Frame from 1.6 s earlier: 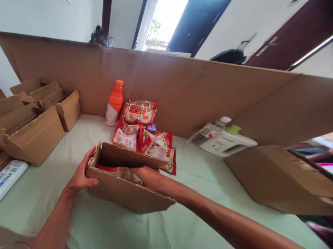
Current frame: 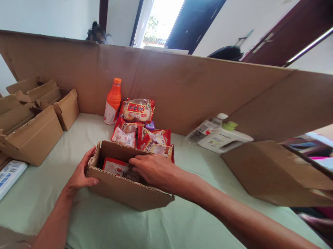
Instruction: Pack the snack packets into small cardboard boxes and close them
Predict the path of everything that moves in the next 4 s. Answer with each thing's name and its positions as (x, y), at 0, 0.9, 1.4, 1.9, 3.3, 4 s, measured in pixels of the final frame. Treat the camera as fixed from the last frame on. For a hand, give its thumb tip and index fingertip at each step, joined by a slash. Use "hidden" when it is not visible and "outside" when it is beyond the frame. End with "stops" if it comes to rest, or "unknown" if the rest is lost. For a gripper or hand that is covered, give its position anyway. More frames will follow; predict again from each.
small cardboard box: (127, 183) (129, 186) (131, 188) (135, 190) (133, 191) (136, 187)
left hand: (96, 184)/(97, 147) (94, 185)/(98, 151) (99, 190)/(103, 152) (102, 193)/(106, 156) (106, 197)/(109, 166) (106, 193)/(108, 164)
right hand: (136, 169)/(133, 169) (135, 171)/(122, 159) (135, 178)/(122, 162) (130, 177)/(118, 163) (158, 198)/(147, 180) (157, 191)/(158, 170)

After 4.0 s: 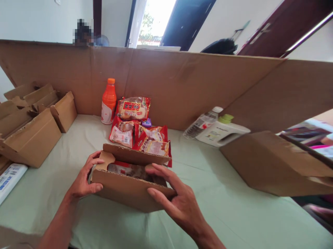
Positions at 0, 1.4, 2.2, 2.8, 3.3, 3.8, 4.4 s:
small cardboard box: (131, 183) (125, 179) (126, 179) (126, 178) (127, 179) (126, 180) (124, 185)
left hand: (101, 190)/(104, 163) (101, 180)/(105, 161) (101, 181)/(106, 164) (101, 181)/(106, 164) (101, 181)/(106, 164) (103, 188)/(105, 163) (103, 195)/(104, 165)
right hand: (151, 186)/(152, 166) (146, 182)/(137, 175) (139, 198)/(133, 175) (143, 205)/(134, 173) (144, 206)/(133, 172) (143, 204)/(131, 173) (143, 205)/(131, 175)

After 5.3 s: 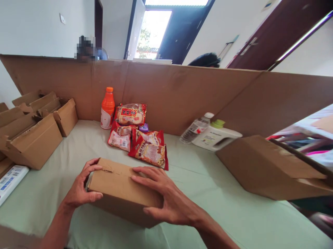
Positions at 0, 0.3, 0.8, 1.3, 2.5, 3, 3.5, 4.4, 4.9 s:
small cardboard box: (124, 191) (129, 185) (158, 190) outside hidden hidden (298, 210) stops
small cardboard box: (35, 141) (35, 141) (35, 141) (35, 141) (35, 141) (41, 142) (132, 187) (130, 175) (132, 177)
red snack packet: (149, 152) (149, 152) (149, 152) (149, 152) (149, 152) (149, 152) (149, 152) (149, 152) (165, 166)
left hand: (102, 197)/(102, 169) (105, 194)/(104, 164) (131, 187)/(130, 164) (222, 223)/(225, 186) (116, 179)/(120, 170) (34, 136)/(35, 134) (103, 196)/(115, 202) unknown
right hand: (143, 210)/(129, 178) (152, 208)/(136, 173) (191, 222)/(171, 180) outside (146, 208)/(138, 202) (140, 204)/(133, 200) (155, 192)/(149, 187) (156, 169)/(150, 164) (165, 156)/(165, 160)

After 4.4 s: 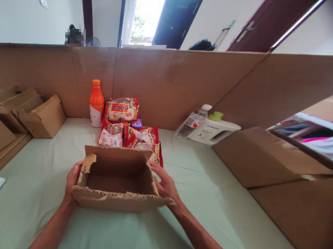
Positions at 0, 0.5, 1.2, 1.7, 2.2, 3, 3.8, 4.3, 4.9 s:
small cardboard box: (120, 180) (118, 187) (112, 218) (106, 214) (103, 211) (118, 191) (115, 195) (98, 185) (158, 213)
red snack packet: (147, 150) (156, 168) (127, 158) (106, 182) (102, 185) (102, 185) hidden hidden hidden
right hand: (147, 172)/(141, 166) (156, 156)/(157, 159) (151, 157)/(151, 163) (136, 178)/(137, 191) (133, 173)/(125, 176) (148, 194)/(147, 172) (148, 203)/(139, 169) (122, 203)/(123, 164) (166, 220)/(166, 181)

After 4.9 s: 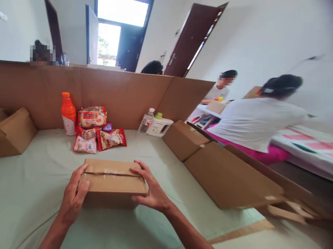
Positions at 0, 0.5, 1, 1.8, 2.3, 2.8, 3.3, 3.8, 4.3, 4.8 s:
small cardboard box: (112, 183) (167, 146) (171, 140) (171, 145) stops
small cardboard box: (15, 133) (15, 133) (15, 133) (15, 133) (15, 138) (43, 161) (81, 182) (80, 171) (86, 173) (86, 169)
red snack packet: (111, 139) (111, 139) (111, 139) (111, 139) (111, 139) (111, 139) (111, 139) (111, 139) (111, 139) (128, 166)
left hand: (87, 179)/(88, 165) (101, 189)/(103, 184) (103, 193)/(105, 189) (61, 185)/(65, 174) (15, 133)/(10, 130) (12, 177)/(11, 181) (16, 213)/(16, 187) (64, 193)/(54, 182) (61, 196)/(58, 187) (54, 193)/(48, 178)
right hand: (132, 199)/(130, 170) (173, 152)/(187, 148) (172, 144)/(195, 143) (108, 201)/(103, 191) unknown

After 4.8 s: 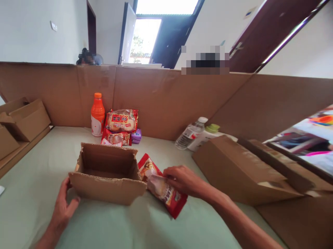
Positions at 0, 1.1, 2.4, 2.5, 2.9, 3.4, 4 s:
small cardboard box: (108, 175) (115, 173) (119, 177) (118, 177) (117, 178) (118, 180) (93, 187)
red snack packet: (161, 185) (181, 110) (109, 172) (109, 172) hidden hidden hidden
left hand: (76, 192)/(72, 175) (78, 186)/(87, 179) (88, 182)/(82, 166) (88, 181)/(80, 166) (85, 174)/(82, 159) (85, 172)/(87, 160) (57, 188)/(62, 176)
right hand: (169, 177)/(166, 182) (161, 142)/(160, 136) (137, 193)/(136, 179) (130, 191)/(128, 181) (134, 179)/(145, 156) (135, 194)/(131, 167) (114, 219)/(115, 179)

